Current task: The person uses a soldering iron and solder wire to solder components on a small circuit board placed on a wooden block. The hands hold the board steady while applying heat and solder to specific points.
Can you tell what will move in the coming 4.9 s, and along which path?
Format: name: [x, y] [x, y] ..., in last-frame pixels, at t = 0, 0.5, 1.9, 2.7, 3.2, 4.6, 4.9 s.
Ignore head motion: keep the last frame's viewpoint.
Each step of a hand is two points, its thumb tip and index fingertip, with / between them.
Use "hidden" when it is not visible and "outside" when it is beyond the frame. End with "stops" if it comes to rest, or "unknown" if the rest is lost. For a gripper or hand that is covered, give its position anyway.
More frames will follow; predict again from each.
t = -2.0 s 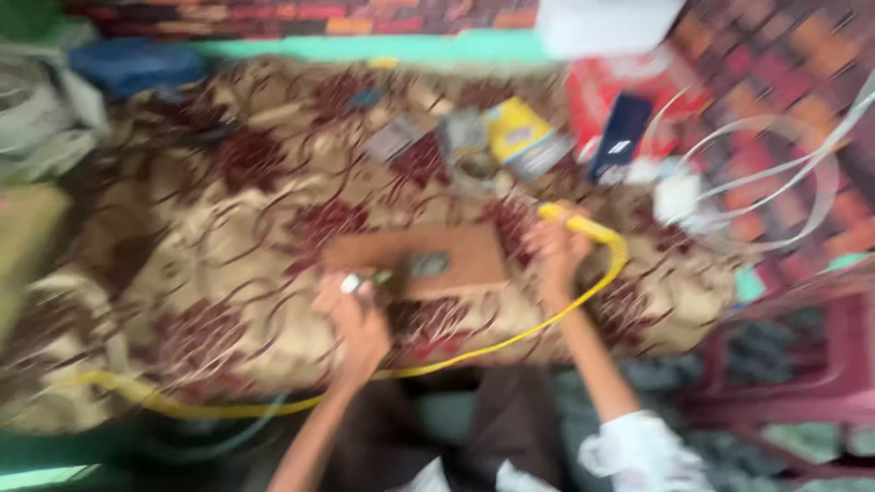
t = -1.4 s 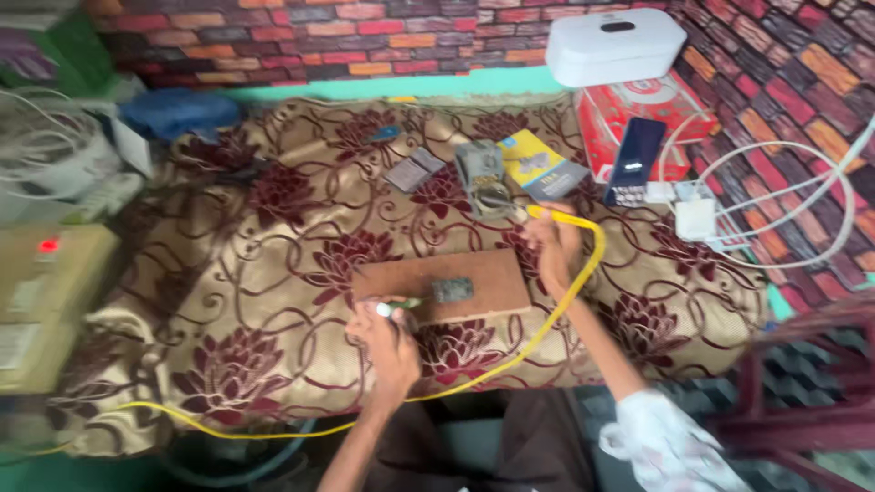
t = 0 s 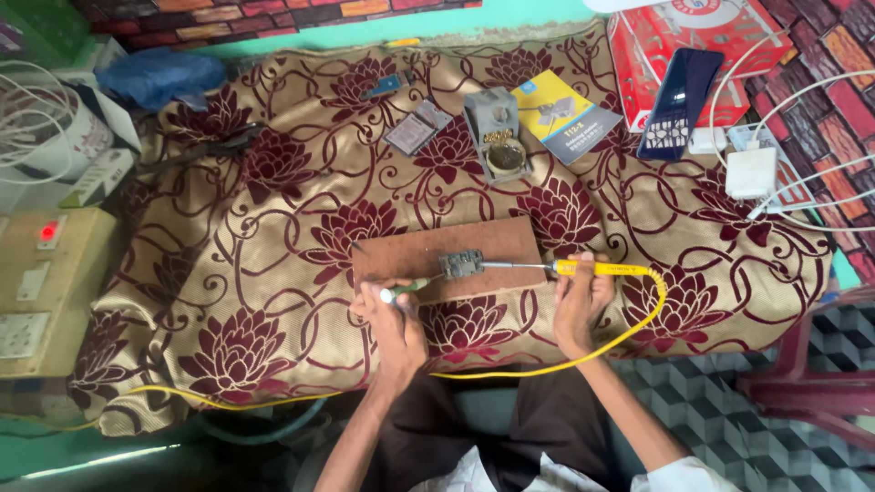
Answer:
yellow soldering iron: [563, 268] [560, 278] [556, 174] [575, 238] [541, 250] [548, 258] [584, 264]
green screwdriver with white cap: [406, 288] [401, 298] [408, 291] [408, 288] [409, 289] [430, 296] [436, 272]
small circuit board: [461, 264] [461, 264] [461, 264] [461, 264] [461, 264] [478, 255] [485, 253]
left hand: [405, 298]/[406, 289] [399, 307]/[398, 295] [407, 306]/[404, 288] [407, 301]/[403, 288] [411, 309]/[403, 283] [422, 304]/[433, 285] [427, 296]/[435, 265]
right hand: [588, 257]/[574, 265] [583, 264]/[572, 274] [567, 171]/[559, 162] [614, 230]/[584, 234] [564, 240]/[545, 242] [573, 252]/[555, 250] [618, 258]/[591, 256]

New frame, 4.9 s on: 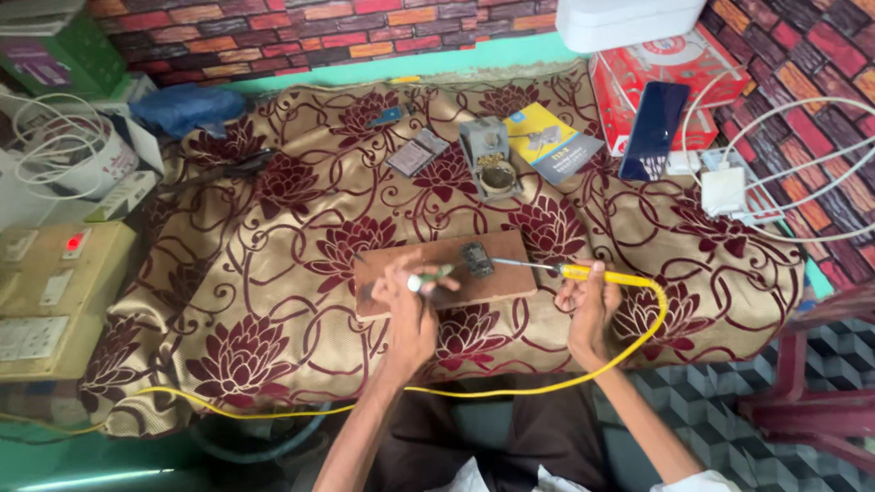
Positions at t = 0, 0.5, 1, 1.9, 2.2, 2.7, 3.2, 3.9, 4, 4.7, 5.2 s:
yellow soldering iron: [570, 272] [557, 277] [565, 286] [561, 284] [562, 236] [533, 193] [546, 193] [557, 275] [556, 275] [551, 272] [550, 269]
green screwdriver with white cap: [432, 276] [439, 270] [429, 278] [414, 288] stops
small circuit board: [476, 258] [473, 276] [471, 279] [460, 277] stops
left hand: [424, 300]/[431, 269] [429, 291]/[438, 265] [422, 301]/[428, 273] [409, 303]/[415, 289] [409, 300]/[412, 283] [404, 296]/[408, 280] [403, 295]/[403, 281] [403, 298]/[403, 286] [404, 299]/[405, 285] [404, 300]/[406, 288] [403, 293]/[406, 284]
right hand: [601, 265]/[577, 265] [583, 273]/[564, 271] [594, 278]/[575, 281] [585, 277]/[568, 280] [581, 238]/[572, 229] [542, 193]/[538, 182] [557, 188]/[545, 186] [586, 266]/[564, 270] [586, 267]/[563, 271] [576, 263]/[556, 268] [569, 260]/[556, 267]

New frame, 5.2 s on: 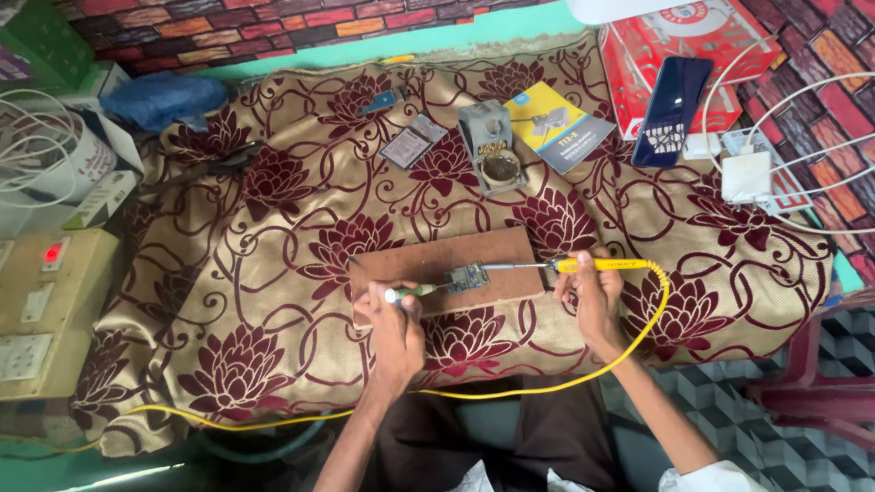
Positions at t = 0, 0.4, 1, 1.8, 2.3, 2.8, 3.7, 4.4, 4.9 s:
yellow soldering iron: [565, 265] [566, 265] [564, 265] [546, 183] [586, 235] [563, 280] [574, 281] [609, 275] [605, 273]
green screwdriver with white cap: [413, 291] [413, 291] [410, 291] [410, 292] [399, 287] [419, 288] [445, 303] [493, 308] [469, 334]
small circuit board: [468, 277] [468, 277] [468, 277] [468, 277] [468, 277] [468, 277] [519, 293] [521, 301] [502, 303]
left hand: [409, 299]/[412, 288] [408, 303]/[410, 289] [409, 300]/[409, 288] [406, 302]/[407, 289] [398, 306]/[387, 281] [416, 313]/[419, 285] [432, 320]/[445, 293] [472, 334]/[497, 307] [451, 350]/[479, 327]
right hand: [585, 255]/[571, 262] [586, 257]/[570, 262] [586, 256]/[569, 260] [557, 183]/[551, 178] [622, 232]/[594, 230] [591, 273]/[575, 270] [604, 275]/[584, 274] [650, 272]/[618, 270] [646, 274]/[615, 270]

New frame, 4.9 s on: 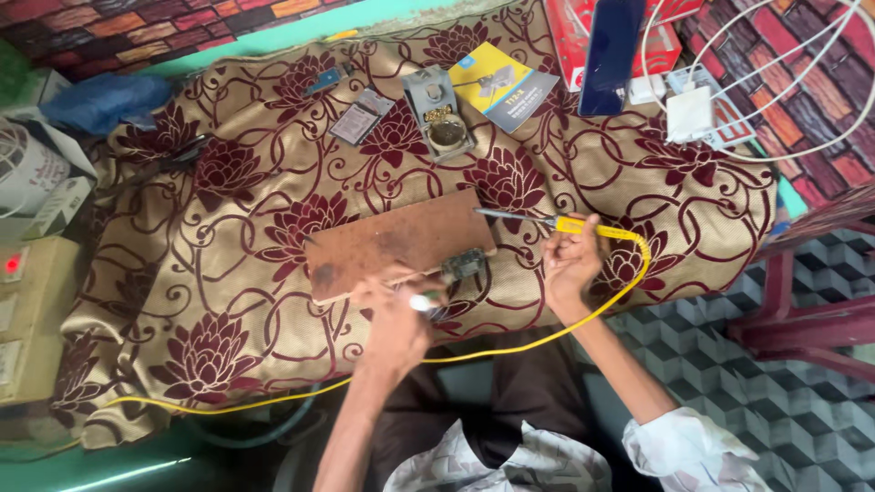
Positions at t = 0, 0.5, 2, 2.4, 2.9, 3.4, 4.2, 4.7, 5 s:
yellow soldering iron: [563, 224] [562, 227] [570, 221] [568, 220] [567, 221] [565, 224] [561, 219] [538, 209] [525, 210]
green screwdriver with white cap: [433, 297] [449, 289] [374, 255] [368, 229] [364, 248] [359, 249] [366, 242] [368, 249] [363, 250]
small circuit board: [463, 264] [451, 255] [404, 237] [406, 236] [416, 244] stops
left hand: [418, 314]/[442, 289] [433, 303]/[450, 280] [372, 279]/[377, 254] [365, 244]/[367, 221] [363, 249]/[368, 242] [355, 250]/[359, 240] [363, 247]/[366, 234] [363, 252]/[365, 244] [359, 248]/[369, 245]
right hand: [602, 219]/[574, 220] [599, 219]/[571, 220] [612, 216]/[577, 214] [611, 210]/[577, 210] [613, 213]/[579, 209] [611, 213]/[578, 208] [601, 205]/[572, 205] [563, 187]/[544, 199] [551, 191]/[533, 201]

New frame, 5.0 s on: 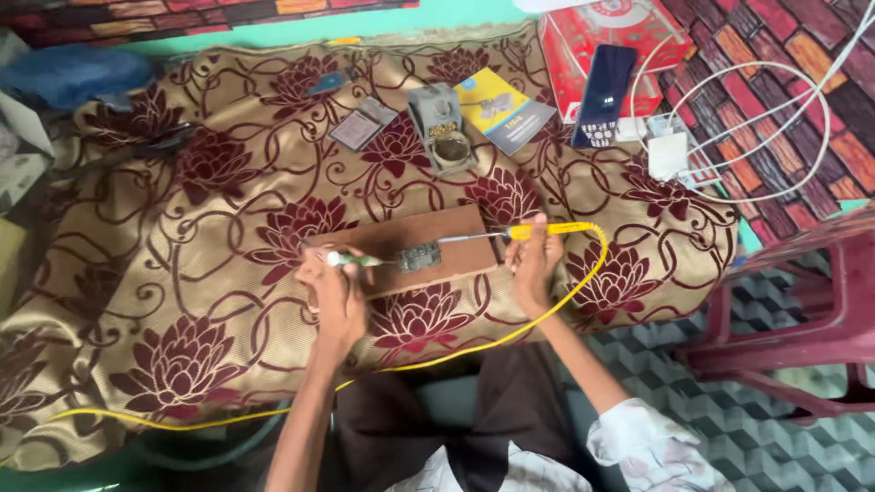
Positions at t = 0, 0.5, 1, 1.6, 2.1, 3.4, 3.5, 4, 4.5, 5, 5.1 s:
yellow soldering iron: [517, 232] [518, 233] [514, 232] [514, 230] [509, 224] [495, 149] [487, 151] [550, 200] [518, 235] [514, 244] [513, 244]
left hand: [354, 257]/[363, 255] [359, 270]/[363, 254] [360, 269]/[359, 252] [359, 268]/[361, 244] [362, 269]/[367, 248] [360, 258]/[362, 242] [362, 264]/[361, 244] [367, 276]/[359, 246] [359, 279]/[360, 257] [353, 287]/[356, 273] [352, 287]/[357, 273]
right hand: [543, 216]/[523, 225] [544, 214]/[524, 223] [542, 213]/[523, 221] [544, 210]/[524, 218] [526, 202]/[517, 216] [498, 141]/[500, 131] [486, 141]/[488, 135] [579, 201]/[564, 196] [541, 221]/[528, 233] [538, 229]/[527, 242] [535, 229]/[525, 242]

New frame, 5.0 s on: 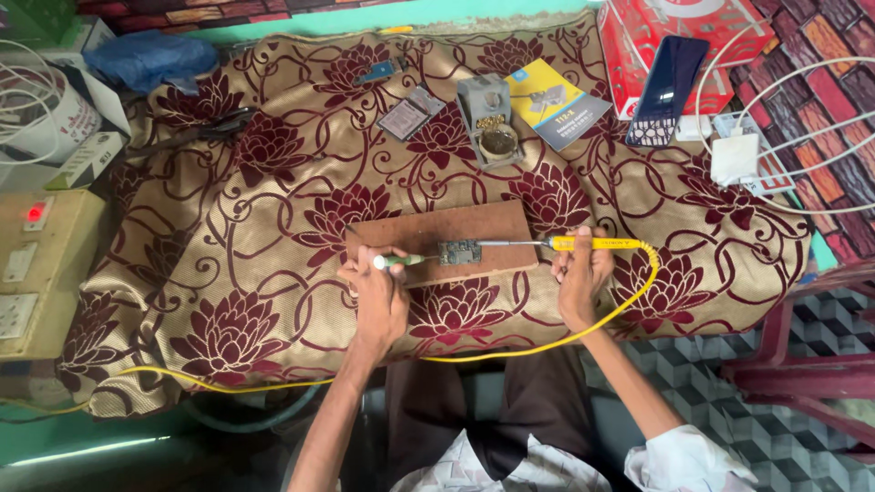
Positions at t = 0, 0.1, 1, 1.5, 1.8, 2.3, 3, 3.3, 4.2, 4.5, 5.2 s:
yellow soldering iron: [559, 243] [558, 243] [554, 250] [542, 246] [550, 255] [567, 259] [556, 264] [557, 274] [536, 166] [548, 166] [563, 250]
green screwdriver with white cap: [401, 261] [401, 261] [400, 252] [419, 269] [403, 256] [439, 260] [426, 254] [414, 263] [385, 267] [386, 270] [408, 264]
left hand: [394, 276]/[398, 262] [394, 275]/[399, 262] [389, 266]/[400, 247] [409, 268]/[422, 259] [399, 264]/[403, 251] [434, 271]/[436, 249] [418, 278]/[417, 250] [409, 287]/[413, 258] [386, 271]/[385, 263] [383, 274]/[384, 266] [400, 284]/[406, 259]
right hand: [586, 230]/[573, 242] [583, 229]/[571, 242] [575, 233]/[571, 249] [562, 240]/[557, 249] [571, 249]/[567, 259] [593, 254]/[586, 264] [577, 267]/[572, 265] [580, 276]/[573, 274] [545, 172]/[543, 163] [565, 168]/[557, 162] [602, 238]/[575, 243]

